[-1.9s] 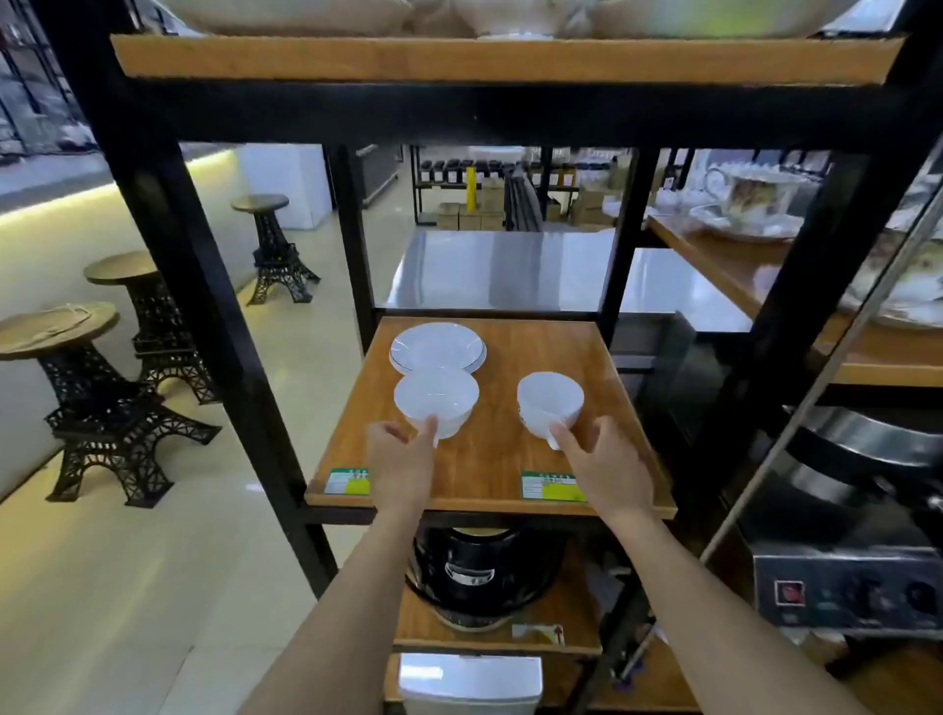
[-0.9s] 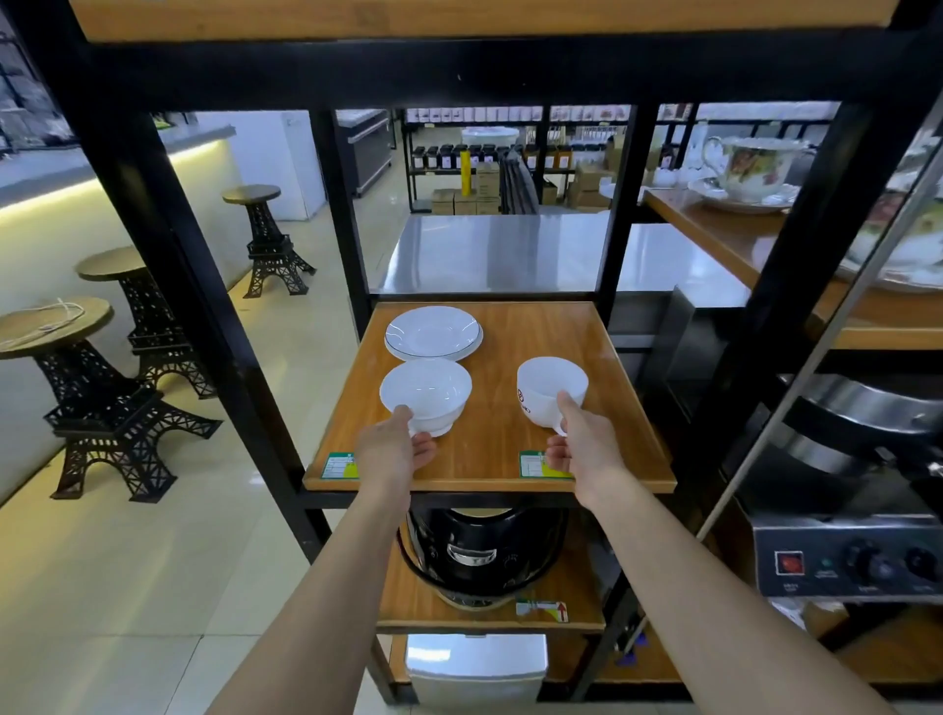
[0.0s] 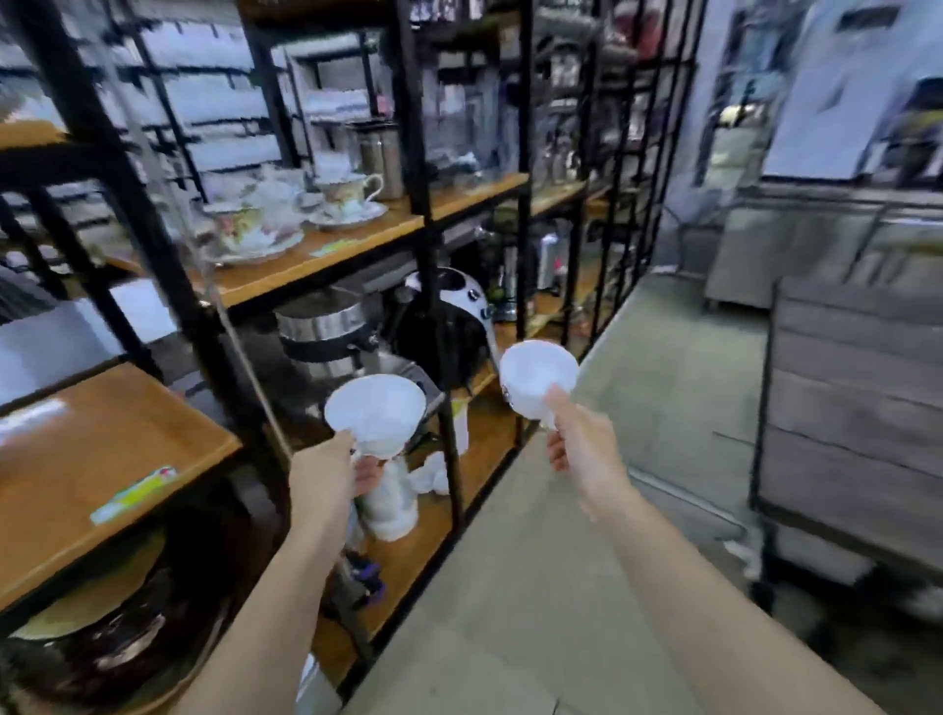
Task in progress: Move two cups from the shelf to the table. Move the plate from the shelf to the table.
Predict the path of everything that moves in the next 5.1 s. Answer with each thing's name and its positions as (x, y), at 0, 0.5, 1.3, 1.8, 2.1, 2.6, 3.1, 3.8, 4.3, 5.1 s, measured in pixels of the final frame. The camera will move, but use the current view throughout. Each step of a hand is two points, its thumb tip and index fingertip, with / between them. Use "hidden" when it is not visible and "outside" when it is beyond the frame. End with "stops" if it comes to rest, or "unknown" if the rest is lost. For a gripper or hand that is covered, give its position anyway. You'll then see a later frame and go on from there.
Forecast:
wide white cup: (376, 414) (796, 379) (907, 406) (921, 406) (912, 419) stops
small white cup: (538, 379) outside outside outside stops
left hand: (350, 431)/(352, 428) (780, 385)/(778, 394) (911, 397)/(887, 413) (918, 420)/outside (914, 442)/(934, 459) (922, 437)/(909, 450) (938, 406)/(886, 389) (525, 518)/(470, 494) (196, 600)/(128, 604) outside
right hand: (547, 386)/(546, 425) outside outside outside outside outside outside (592, 473)/(576, 413) (239, 572)/(215, 495) outside

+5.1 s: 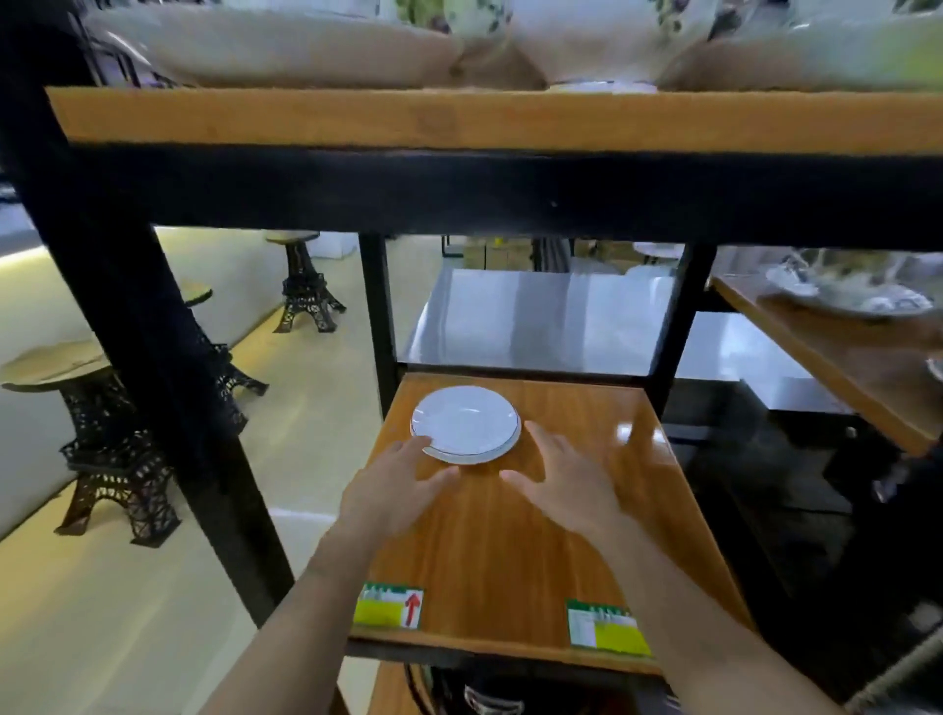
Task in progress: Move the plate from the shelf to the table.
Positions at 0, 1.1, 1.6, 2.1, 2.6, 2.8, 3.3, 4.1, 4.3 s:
white saucer with dark rim: (464, 420) (486, 467) (523, 636) outside hidden hidden hidden hidden hidden
plain white saucer: (466, 432) (485, 481) (520, 648) outside hidden hidden hidden hidden hidden
left hand: (456, 462)/(427, 431) (461, 457)/(432, 455) (477, 619)/(445, 600) outside unknown
right hand: (498, 465)/(528, 416) (521, 457)/(537, 443) (583, 629)/(598, 597) outside unknown

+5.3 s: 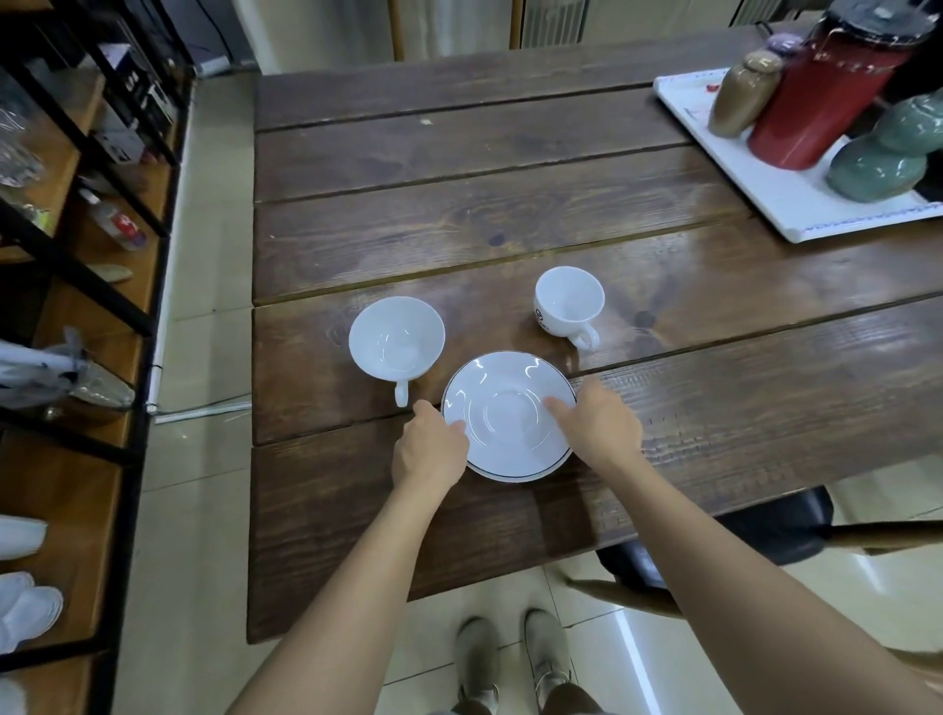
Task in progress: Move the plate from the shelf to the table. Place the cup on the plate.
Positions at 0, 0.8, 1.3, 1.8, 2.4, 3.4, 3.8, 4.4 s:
small white cup: (569, 302) (569, 302) (569, 302) (569, 302) (566, 305) (698, 356) (699, 367) hidden
white saucer with dark rim: (508, 414) (684, 369) (687, 381) stops
left hand: (457, 417)/(436, 420) (651, 366)/(629, 378) (676, 387)/(657, 384) (576, 336)/(572, 347) (573, 335)/(535, 266) (707, 397)/(679, 331) (709, 403)/(679, 333) (550, 335)/(505, 271)
right hand: (550, 392)/(581, 400) (720, 354)/(745, 373) (718, 366)/(738, 380) (717, 324)/(721, 326) (584, 331)/(582, 273) (702, 388)/(704, 337) (731, 393)/(709, 336) (590, 330)/(609, 244)

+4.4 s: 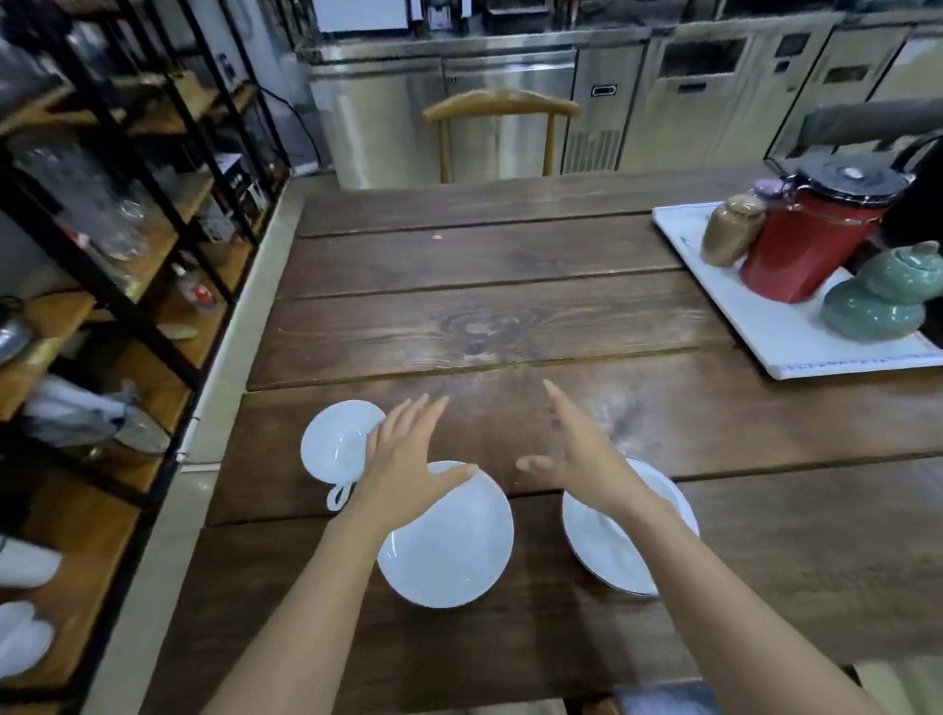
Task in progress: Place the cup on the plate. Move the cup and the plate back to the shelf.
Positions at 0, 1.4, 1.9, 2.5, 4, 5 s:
wide white cup: (339, 441) (400, 477) (435, 514) (436, 514) outside hidden
plain white saucer: (445, 535) (445, 535) (445, 535) (445, 535) outside hidden
left hand: (475, 458)/(445, 389) (389, 521)/(366, 463) (429, 560)/(398, 493) (393, 499)/(355, 486) outside unknown
right hand: (516, 457)/(546, 373) (409, 515)/(420, 440) (452, 558)/(455, 475) (460, 500)/(500, 493) outside unknown

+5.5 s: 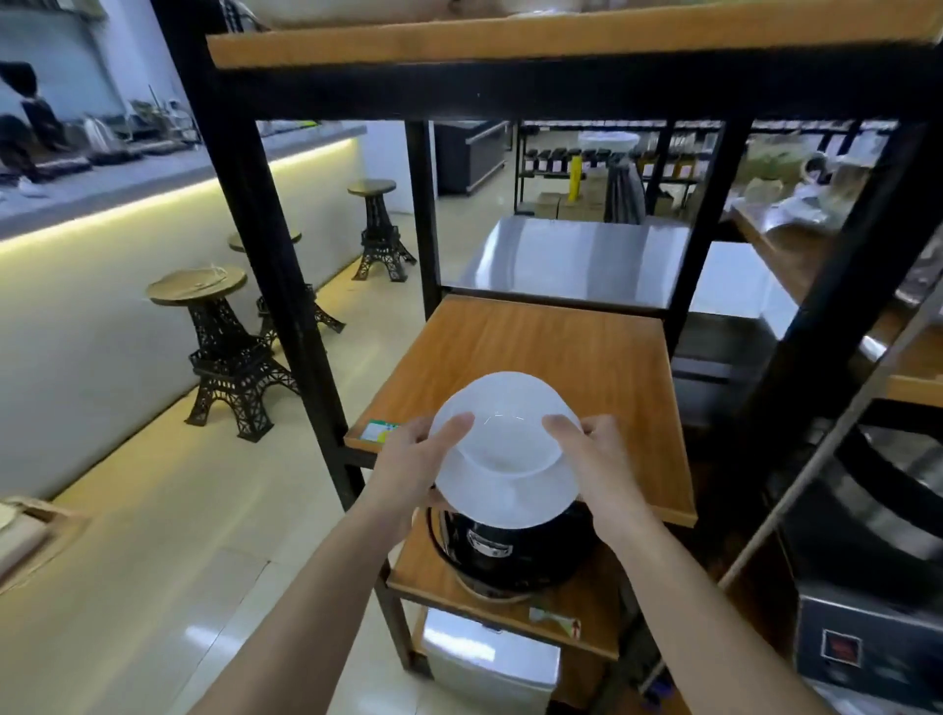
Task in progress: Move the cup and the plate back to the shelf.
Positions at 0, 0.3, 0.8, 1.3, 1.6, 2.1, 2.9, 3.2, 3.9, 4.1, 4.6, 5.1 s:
wide white cup: (510, 425) (478, 346) (452, 320) (452, 324) stops
plain white saucer: (507, 460) (478, 373) (453, 342) (453, 343) (456, 346) stops
left hand: (466, 410)/(466, 416) (443, 334)/(437, 347) (427, 312)/(420, 329) (434, 320)/(404, 334) (433, 316)/(412, 337) (443, 304)/(423, 297) outside/(786, 603) unknown
right hand: (544, 417)/(563, 432) (507, 342)/(524, 354) (477, 317)/(488, 334) (480, 324)/(490, 336) (481, 324)/(496, 339) (495, 325)/(538, 309) outside unknown

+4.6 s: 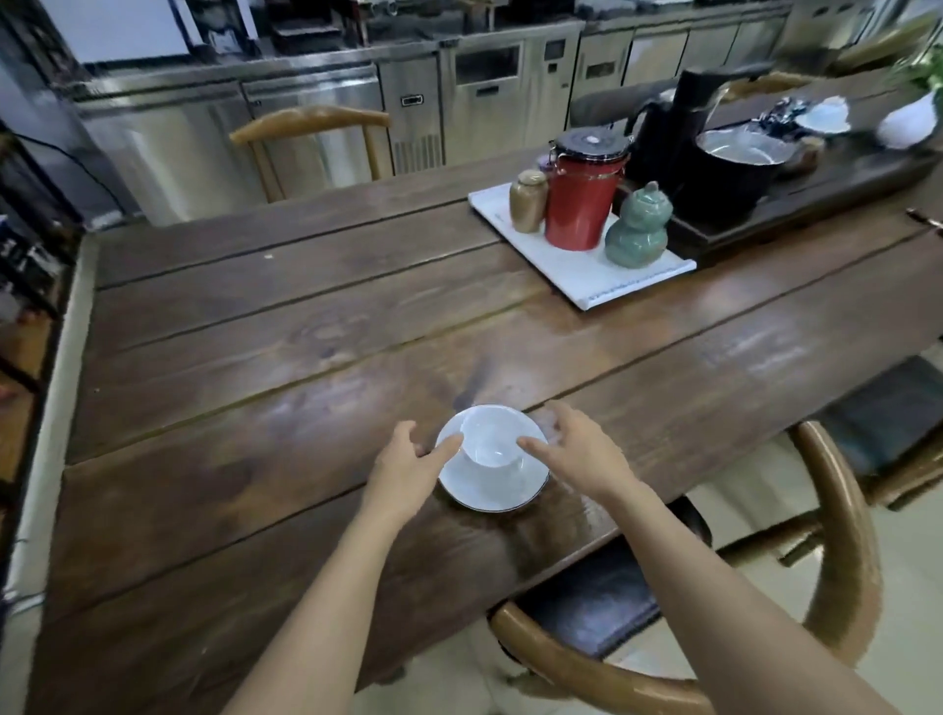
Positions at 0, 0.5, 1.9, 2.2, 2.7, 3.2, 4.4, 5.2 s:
left hand: (457, 432)/(415, 418) (473, 445)/(456, 450) unknown
right hand: (518, 436)/(545, 404) (510, 431)/(518, 437) unknown

